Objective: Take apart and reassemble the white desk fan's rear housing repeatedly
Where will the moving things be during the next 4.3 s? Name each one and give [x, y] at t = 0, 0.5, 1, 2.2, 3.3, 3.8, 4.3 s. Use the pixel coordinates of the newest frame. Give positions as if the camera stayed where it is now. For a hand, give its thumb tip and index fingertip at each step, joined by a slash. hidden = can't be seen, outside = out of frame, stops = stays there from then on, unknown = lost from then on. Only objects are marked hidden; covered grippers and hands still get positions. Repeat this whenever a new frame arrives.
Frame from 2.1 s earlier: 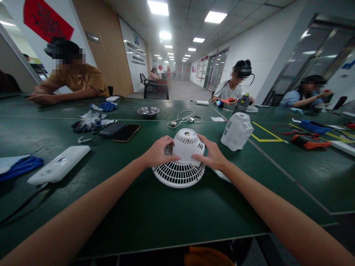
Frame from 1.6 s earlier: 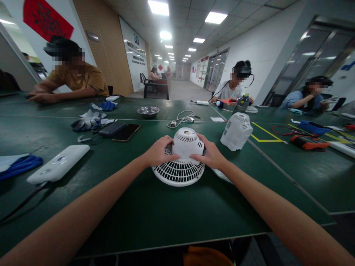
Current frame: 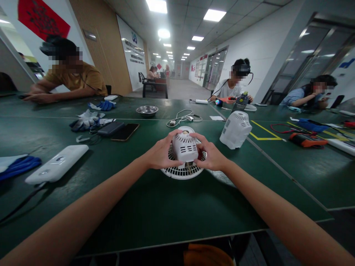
white fan grille with motor: [182, 167] [181, 168] [182, 166] [182, 162] [182, 138] [180, 143] [181, 143]
white vented rear housing: [185, 147] [186, 149] [188, 146] [191, 140] [193, 145] [195, 147] hidden
left hand: [181, 164]/[182, 132] [180, 168]/[181, 133] [181, 159]/[180, 130] [173, 145]/[173, 136] [166, 136]/[166, 134] [169, 140]/[168, 141] [169, 139]/[167, 141]
right hand: [194, 162]/[190, 134] [194, 164]/[190, 136] [199, 160]/[193, 132] [197, 150]/[191, 132] [198, 141]/[192, 142] [196, 143]/[188, 145] unknown

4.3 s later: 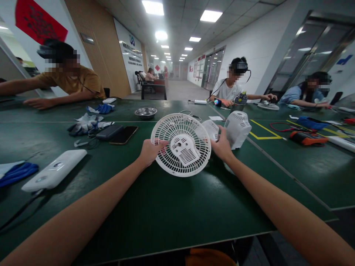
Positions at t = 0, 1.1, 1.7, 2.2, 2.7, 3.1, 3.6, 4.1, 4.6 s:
white vented rear housing: hidden [214, 142] [214, 142] [226, 140] [230, 141] [231, 142] hidden hidden hidden
white vented rear housing: [239, 121] [235, 121] [224, 115] [240, 111] [245, 114] [247, 113] [229, 115] [208, 136] [207, 138]
stack of white housings: [236, 134] [232, 132] [219, 129] [233, 126] [237, 129] [238, 129] [233, 135] [233, 135] [234, 130]

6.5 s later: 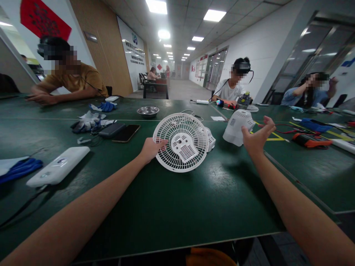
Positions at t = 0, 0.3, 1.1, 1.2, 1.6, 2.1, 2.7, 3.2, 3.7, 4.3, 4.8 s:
white fan grille with motor: [181, 143] [181, 142] [184, 142] [186, 140] [178, 158] stops
white vented rear housing: [210, 139] [210, 139] [210, 139] [210, 139] [210, 139] [204, 137] [206, 134] [207, 135] [207, 135] [207, 135] [204, 135]
left hand: [168, 141]/[167, 140] [168, 141]/[166, 140] [167, 136]/[167, 139] [162, 132]/[168, 139] [165, 139]/[172, 142] [169, 141]/[169, 140] stops
right hand: [241, 128]/[262, 117] [209, 136]/[209, 138] unknown

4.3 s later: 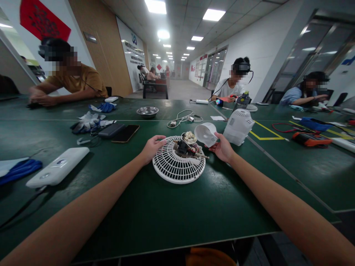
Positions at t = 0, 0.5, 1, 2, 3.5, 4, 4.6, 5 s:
left hand: [167, 141]/[166, 138] [168, 142]/[168, 139] [168, 142]/[168, 139] [178, 152]/[177, 143] [184, 154]/[177, 149] [187, 154]/[181, 151] stops

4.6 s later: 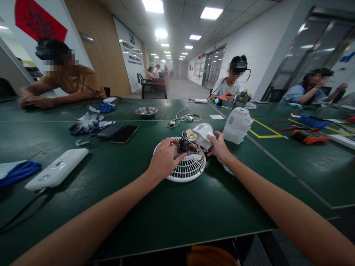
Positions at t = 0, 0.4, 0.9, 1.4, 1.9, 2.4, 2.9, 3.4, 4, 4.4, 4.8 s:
white fan grille with motor: [181, 158] [181, 157] [181, 158] [181, 158] [181, 158] [181, 158] [181, 158] [181, 158] [181, 166] [180, 169] [180, 171]
white vented rear housing: [203, 135] [203, 135] [203, 135] [203, 135] [203, 135] [203, 135] [204, 134] [207, 124] [185, 139] [187, 141] [189, 143]
left hand: [186, 153]/[180, 150] [186, 153]/[180, 149] [185, 153]/[180, 149] [185, 153]/[180, 149] [185, 152]/[180, 147] [185, 153]/[181, 146] [185, 153]/[180, 147] [185, 153]/[178, 145] [181, 158]/[177, 136] [181, 157]/[178, 142] [182, 158]/[179, 146]
right hand: [208, 135]/[213, 132] [208, 135]/[214, 132] [208, 135]/[213, 132] [208, 135]/[213, 132] [208, 135]/[214, 132] [208, 135]/[214, 132] [209, 135]/[214, 131] [210, 134]/[218, 124] [191, 153]/[195, 133] [195, 155]/[196, 132] [197, 158]/[197, 132]

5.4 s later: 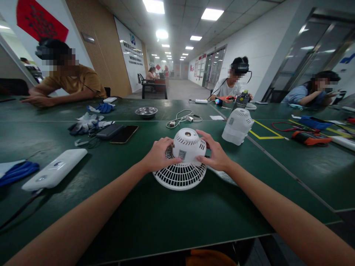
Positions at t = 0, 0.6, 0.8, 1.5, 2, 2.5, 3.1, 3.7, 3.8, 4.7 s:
white fan grille with motor: [180, 172] [180, 172] [179, 172] [181, 169] [182, 170] [182, 170] [181, 170] [181, 160] [181, 162] [187, 141]
left hand: [182, 160]/[178, 145] [181, 158]/[179, 146] [182, 157]/[179, 146] [178, 155]/[178, 145] [177, 166]/[177, 130] [179, 164]/[180, 133] [177, 169]/[179, 134] [163, 138]/[162, 138] [164, 139]/[163, 139] [166, 138]/[167, 137]
right hand: [196, 159]/[196, 132] [196, 157]/[196, 129] [193, 159]/[195, 128] [192, 163]/[194, 129] [192, 164]/[190, 133] [192, 164]/[188, 136] [192, 167]/[187, 137] [206, 151]/[201, 127] [199, 156]/[199, 129] unknown

